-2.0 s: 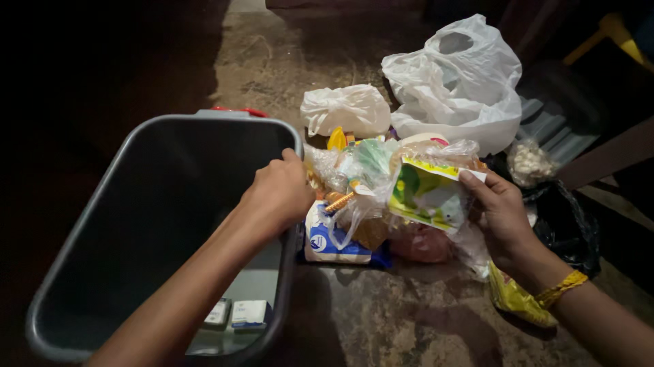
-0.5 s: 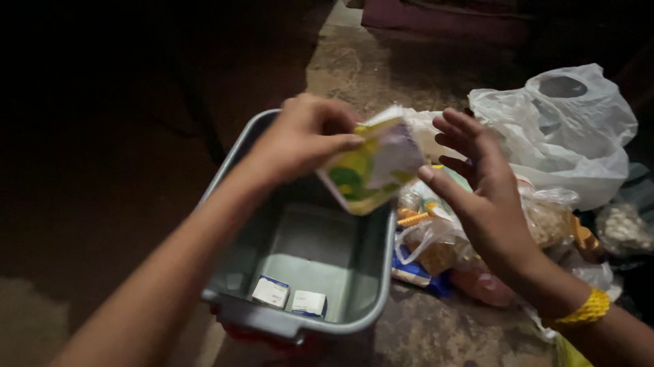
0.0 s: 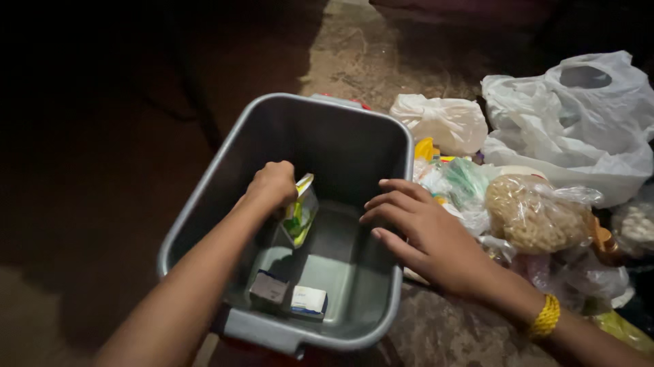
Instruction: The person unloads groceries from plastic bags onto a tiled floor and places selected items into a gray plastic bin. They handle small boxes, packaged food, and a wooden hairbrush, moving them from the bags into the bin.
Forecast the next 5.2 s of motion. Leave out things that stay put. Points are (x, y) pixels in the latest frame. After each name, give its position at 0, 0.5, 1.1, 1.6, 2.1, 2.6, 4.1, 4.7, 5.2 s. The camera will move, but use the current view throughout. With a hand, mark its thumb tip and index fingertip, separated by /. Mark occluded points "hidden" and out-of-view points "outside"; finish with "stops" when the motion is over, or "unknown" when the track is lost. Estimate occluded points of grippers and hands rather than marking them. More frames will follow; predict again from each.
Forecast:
green and yellow sachet: (300, 211) (306, 225) stops
clear plastic bag of pasta: (536, 213) (536, 213) (536, 213) (541, 209) (536, 213) (539, 221) (492, 239) (499, 236) (488, 241)
left hand: (290, 194)/(289, 184) (301, 155)/(301, 149) (565, 184)/(562, 167) (481, 217)/(489, 209) (501, 220)/(505, 211) (544, 208)/(567, 176) (526, 201)/(514, 213) (528, 197)/(525, 194) (513, 186)/(521, 188)
right hand: (382, 238)/(370, 226) (385, 239)/(371, 218) (534, 262)/(534, 217) (590, 220)/(604, 188) (571, 207)/(580, 195) (589, 199)/(591, 184) (572, 194)/(555, 194) (604, 185)/(576, 179) (524, 212)/(525, 208)

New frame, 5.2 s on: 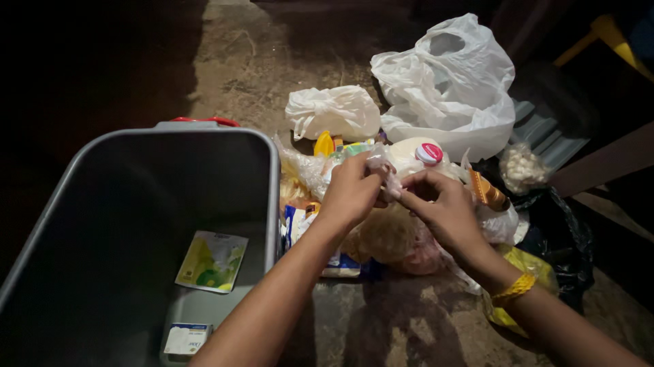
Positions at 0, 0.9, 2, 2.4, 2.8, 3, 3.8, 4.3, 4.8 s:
clear plastic bag of pasta: (384, 226) (398, 227) (401, 220) (401, 219) (396, 221) (397, 222) (401, 232) (393, 234) (395, 233)
left hand: (381, 172)/(391, 171) (405, 197)/(401, 192) (401, 185)/(402, 180) (400, 181)/(406, 174) (400, 183)/(401, 175) (400, 186)/(401, 180) (408, 214)/(401, 209) (396, 208)/(387, 201) (399, 205)/(396, 197)
right hand: (400, 194)/(401, 188) (424, 195)/(427, 184) (413, 196)/(425, 191) (414, 206)/(423, 186) (413, 202)/(420, 189) (418, 194)/(423, 184) (427, 206)/(424, 201) (412, 219)/(414, 212) (420, 216)/(420, 207)

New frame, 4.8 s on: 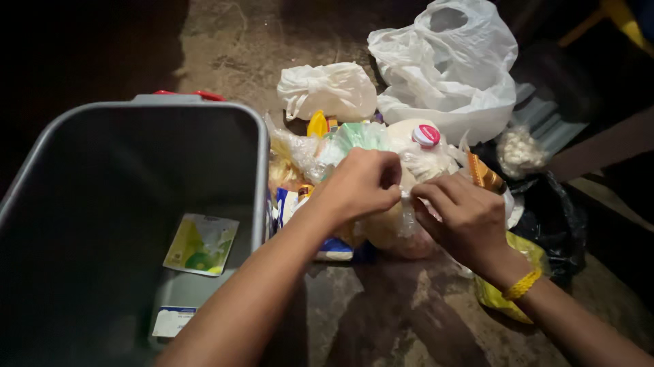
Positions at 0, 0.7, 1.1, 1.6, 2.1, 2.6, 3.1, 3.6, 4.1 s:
clear plastic bag of pasta: (390, 218) (387, 217) (374, 220) (372, 219) (367, 216) (373, 222) (374, 222) (369, 220) (377, 223)
left hand: (396, 189)/(392, 181) (390, 174)/(382, 169) (389, 192)/(382, 182) (387, 170)/(379, 167) (390, 157)/(380, 169) (391, 197)/(378, 195) (387, 163)/(377, 163) (382, 169)/(377, 174) (382, 181)/(387, 177)
right hand: (417, 201)/(417, 191) (401, 197)/(405, 185) (398, 204)/(403, 193) (391, 197)/(396, 184) (388, 194)/(398, 184) (402, 203)/(412, 192) (387, 192)/(396, 181) (391, 194)/(402, 180) (405, 208)/(405, 185)

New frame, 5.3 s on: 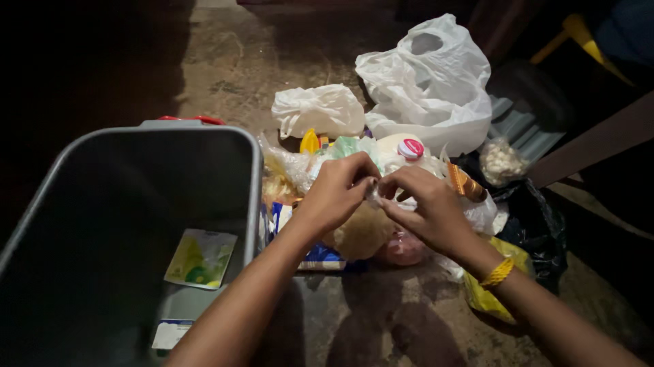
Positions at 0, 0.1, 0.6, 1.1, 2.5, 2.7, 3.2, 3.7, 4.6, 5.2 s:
clear plastic bag of pasta: (361, 226) (360, 227) (364, 225) (357, 223) (393, 211) (391, 210) (376, 212) (375, 181) (372, 190) (361, 199)
left hand: (370, 179)/(373, 174) (371, 181)/(374, 176) (375, 179)/(376, 168) (366, 180)/(375, 167) (378, 189)/(378, 168) (376, 186)/(375, 176) (365, 178)/(360, 158) (358, 168)/(361, 165) (348, 140)/(350, 153) (360, 152)/(363, 151)
right hand: (383, 202)/(384, 188) (381, 202)/(388, 192) (388, 175)/(387, 184) (383, 195)/(390, 180) (400, 153)/(387, 149) (399, 150)/(381, 140) (385, 181)/(379, 176) (400, 141)/(377, 122) (475, 116)/(451, 129) (420, 143)/(407, 163)

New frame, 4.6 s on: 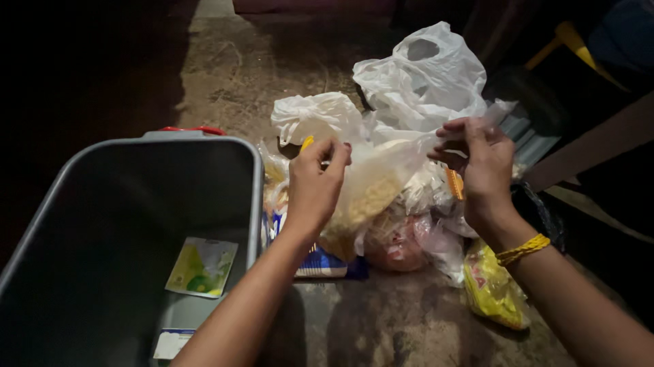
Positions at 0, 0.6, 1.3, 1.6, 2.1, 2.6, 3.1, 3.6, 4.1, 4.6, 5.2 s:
clear plastic bag of pasta: (370, 194) (359, 203) (357, 219) (355, 213) (367, 216) (386, 214) (396, 180) (394, 178) (396, 181) (401, 187) (372, 217)
left hand: (345, 145)/(347, 157) (357, 156)/(361, 155) (363, 164)/(372, 170) (377, 173)/(379, 174) (371, 184)/(381, 173) (363, 162)/(378, 149) (363, 169)/(364, 153) (391, 234)/(391, 230) (397, 241)/(396, 240) (374, 165)/(385, 171) (361, 173)/(367, 178)
right hand: (472, 119)/(448, 132) (418, 146)/(405, 167) (388, 168)/(381, 169) (385, 179)/(381, 171) (397, 158)/(370, 178) (388, 130)/(395, 143) (414, 146)/(422, 144) (427, 151)/(438, 145) (440, 157)/(439, 154) (421, 122)/(426, 117) (382, 165)/(372, 148)

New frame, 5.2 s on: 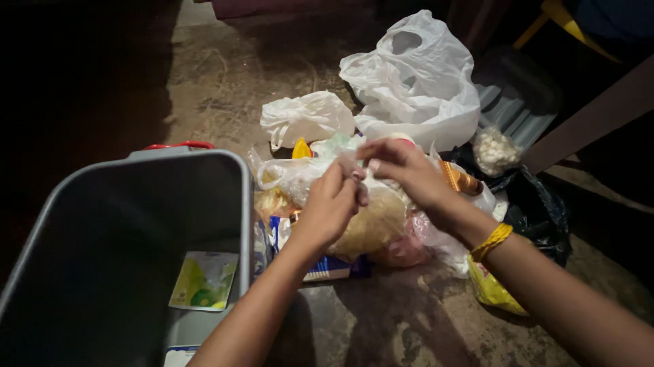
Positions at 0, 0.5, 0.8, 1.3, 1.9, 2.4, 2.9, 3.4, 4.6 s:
clear plastic bag of pasta: (368, 219) (358, 226) (359, 226) (375, 221) (388, 227) (381, 204) (397, 198) (367, 226) (364, 224)
left hand: (353, 176)/(359, 180) (351, 181)/(349, 184) (367, 200)/(372, 191) (360, 185)/(366, 176) (370, 199)/(371, 193) (403, 238)/(397, 231) (371, 190)/(372, 185) (349, 225)/(357, 182) (341, 214)/(346, 200)
right hand: (373, 166)/(362, 150) (371, 202)/(364, 190) (371, 215)/(372, 192) (382, 192)/(385, 182) (378, 172)/(375, 180) (412, 162)/(412, 162) (432, 92)/(426, 104) (369, 223)/(369, 189) (359, 199)/(367, 194)

